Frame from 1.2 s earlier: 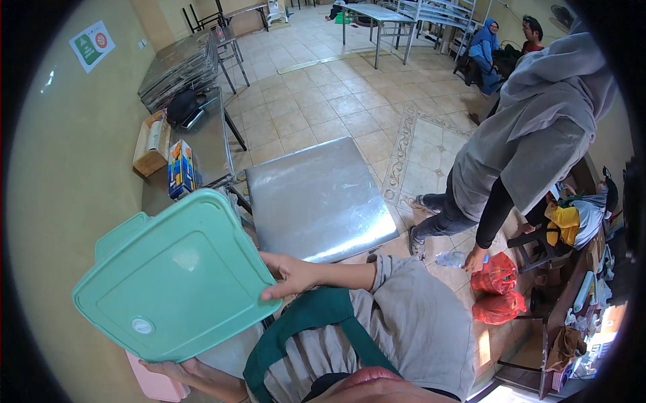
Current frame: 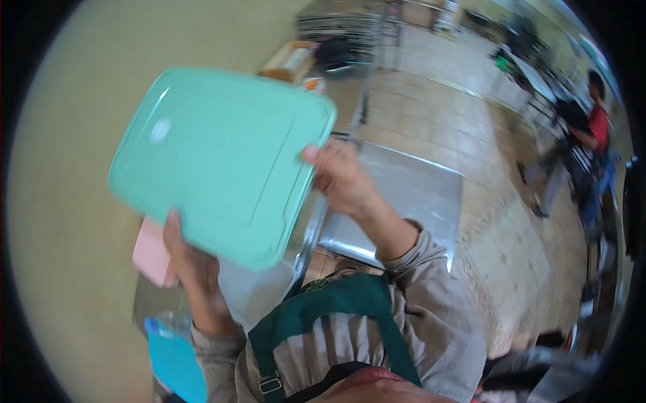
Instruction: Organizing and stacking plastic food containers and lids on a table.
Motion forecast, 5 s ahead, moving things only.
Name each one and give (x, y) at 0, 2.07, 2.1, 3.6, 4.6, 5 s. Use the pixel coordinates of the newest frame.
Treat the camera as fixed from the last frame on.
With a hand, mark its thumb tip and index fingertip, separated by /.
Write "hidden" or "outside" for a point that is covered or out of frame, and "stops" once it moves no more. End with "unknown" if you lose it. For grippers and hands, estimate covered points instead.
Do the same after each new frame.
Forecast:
container with mint green lid: (222, 163) (198, 142) stops
clear plastic container: (252, 290) (252, 290) (252, 290) (252, 290) (216, 265) (221, 269)
left hand: (171, 211)/(178, 190) (168, 152)/(150, 156) (169, 151)/(150, 155) (189, 244)/(172, 237) (246, 311)/(238, 306) (207, 289)/(211, 266)
right hand: (312, 148)/(296, 144) (227, 120)/(238, 96) (226, 124)/(238, 98) (263, 215)/(262, 203) (284, 229)/(273, 219) (311, 224)/(303, 211)

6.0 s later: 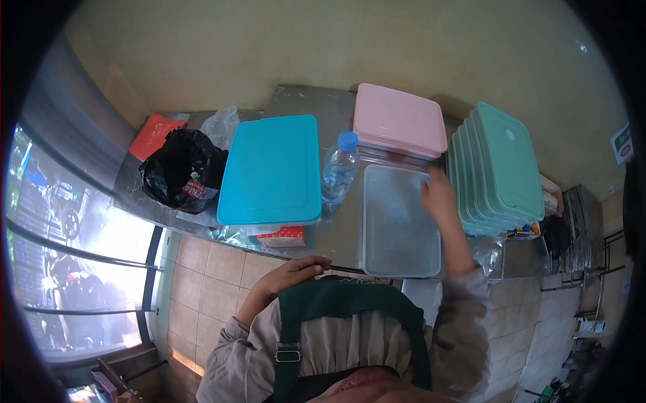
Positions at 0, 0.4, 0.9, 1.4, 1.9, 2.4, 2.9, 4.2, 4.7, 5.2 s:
container with pink lid: (400, 118) (399, 117) (407, 72) (507, 114) (525, 157) (527, 170) stops
container with pink lid: (394, 151) (394, 151) (394, 151) (394, 151) (394, 151) (394, 151) (392, 125) (541, 164) (530, 153) (530, 153)
left hand: (320, 268)/(329, 263) (302, 272)/(312, 266) (307, 270)/(316, 264) (315, 266)/(324, 263) (315, 261)/(324, 260) (309, 258)/(318, 257) (298, 265)/(306, 262) (332, 264)/(339, 263) (353, 265)/(354, 251) (370, 237)/(365, 218)
right hand: (426, 184)/(431, 171) (399, 142)/(399, 135) (421, 78)/(424, 73) (508, 104)/(509, 98) (500, 141)/(500, 135) (433, 130)/(432, 121) (391, 144)/(390, 139) (511, 138)/(511, 132) (491, 190)/(503, 165) (500, 191)/(508, 178)

